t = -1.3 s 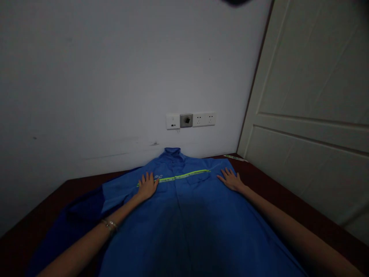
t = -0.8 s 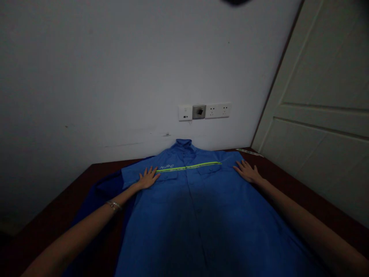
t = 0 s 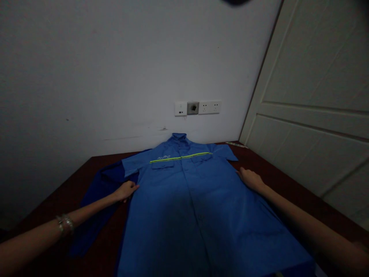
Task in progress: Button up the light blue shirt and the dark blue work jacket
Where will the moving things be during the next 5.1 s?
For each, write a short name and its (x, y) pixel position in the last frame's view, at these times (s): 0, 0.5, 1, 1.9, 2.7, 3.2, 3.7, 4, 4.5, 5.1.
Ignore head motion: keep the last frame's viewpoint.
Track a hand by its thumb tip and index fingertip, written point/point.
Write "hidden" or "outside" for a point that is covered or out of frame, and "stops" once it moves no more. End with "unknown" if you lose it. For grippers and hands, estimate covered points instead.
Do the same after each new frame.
light blue short-sleeved shirt: (188, 191) (189, 193) (190, 196) (190, 190) (186, 189) (189, 184) stops
left hand: (141, 185)/(135, 192) (138, 242)/(135, 238) outside (231, 159)/(224, 157) (228, 154)/(225, 153) (231, 162)/(234, 163) (225, 159)/(226, 161) (225, 154)/(226, 156) (225, 154)/(224, 155) (222, 152)/(222, 154)
right hand: (235, 172)/(241, 175) (250, 189)/(254, 186) (269, 207)/(269, 204) (291, 242)/(293, 241) unknown

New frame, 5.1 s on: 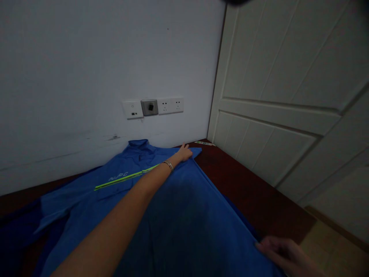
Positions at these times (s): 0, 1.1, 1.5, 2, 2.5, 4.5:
left hand: (190, 157)/(190, 159) (199, 170)/(200, 169) (153, 158)/(152, 156) (138, 159)/(138, 156) (141, 154)/(143, 153) (107, 183)/(106, 181)
right hand: (257, 246)/(263, 262) (238, 215)/(236, 218) (216, 200)/(218, 195) (219, 197)/(219, 198) (225, 193)/(223, 197) outside/(156, 264)

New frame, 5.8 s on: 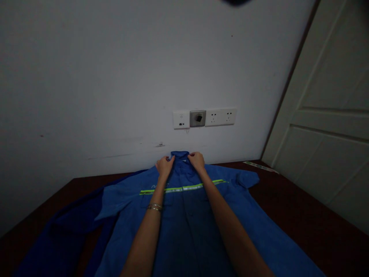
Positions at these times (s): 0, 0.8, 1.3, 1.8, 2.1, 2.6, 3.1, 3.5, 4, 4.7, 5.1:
left hand: (174, 156)/(169, 157) (165, 158)/(165, 159) (162, 163)/(165, 161) (162, 161)/(165, 159) (169, 158)/(169, 153) (169, 162)/(170, 154) (167, 158)/(170, 156) (165, 157)/(169, 156) (164, 158)/(169, 157) (171, 162)/(171, 158) (167, 164)/(167, 160)
right hand: (189, 156)/(189, 155) (192, 150)/(191, 150) (194, 153)/(193, 155) (196, 153)/(194, 156) (195, 152)/(193, 154) (195, 152)/(193, 154) (194, 153)/(191, 149) (182, 159)/(178, 154) (178, 165)/(175, 156) (180, 159)/(179, 158) (182, 158)/(180, 157)

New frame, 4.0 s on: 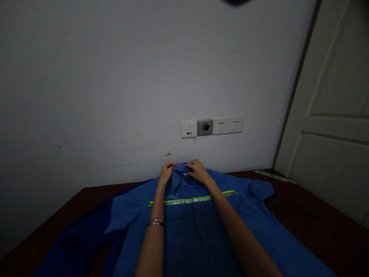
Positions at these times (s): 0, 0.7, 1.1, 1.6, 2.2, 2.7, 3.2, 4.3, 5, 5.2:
left hand: (173, 167)/(177, 166) (180, 171)/(179, 167) (176, 173)/(176, 169) (179, 172)/(178, 168) (176, 170)/(178, 171) (176, 168)/(178, 168) (176, 168)/(178, 168) (172, 167)/(174, 167) (181, 170)/(182, 168) (181, 168)/(182, 167)
right hand: (187, 175)/(184, 164) (189, 168)/(188, 167) (191, 167)/(189, 166) (190, 167)/(188, 166) (183, 169)/(181, 169) (176, 178)/(177, 177) (178, 189)/(181, 186) (210, 169)/(206, 168) (208, 167)/(206, 167) (207, 167)/(203, 164)

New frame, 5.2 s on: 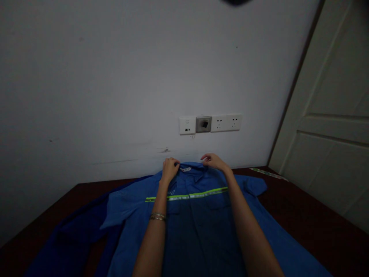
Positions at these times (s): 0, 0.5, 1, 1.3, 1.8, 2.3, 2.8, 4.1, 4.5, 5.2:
left hand: (179, 164)/(180, 164) (179, 162)/(180, 161) (181, 161)/(182, 160) (194, 172)/(196, 176) (202, 177)/(200, 180) (199, 184)/(194, 184) (184, 165)/(185, 160) (180, 162)/(182, 160) (181, 160)/(181, 159) (170, 165)/(170, 164)
right hand: (204, 164)/(201, 161) (189, 168)/(188, 164) (195, 163)/(192, 162) (196, 160)/(193, 159) (197, 157)/(195, 156) (199, 155)/(198, 154) (196, 160)/(194, 159) (205, 164)/(201, 162) (201, 168)/(200, 163) (204, 160)/(202, 160)

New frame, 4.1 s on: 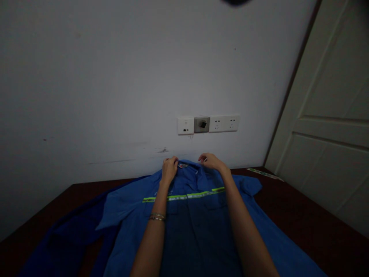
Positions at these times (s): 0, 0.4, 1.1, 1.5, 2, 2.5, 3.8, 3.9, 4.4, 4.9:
left hand: (178, 161)/(180, 160) (179, 160)/(179, 159) (168, 165)/(168, 164) (169, 164)/(170, 162) (204, 177)/(198, 177) (201, 177)/(197, 175) (163, 166)/(165, 165) (163, 166)/(165, 165) (173, 167)/(175, 160) (182, 165)/(182, 164)

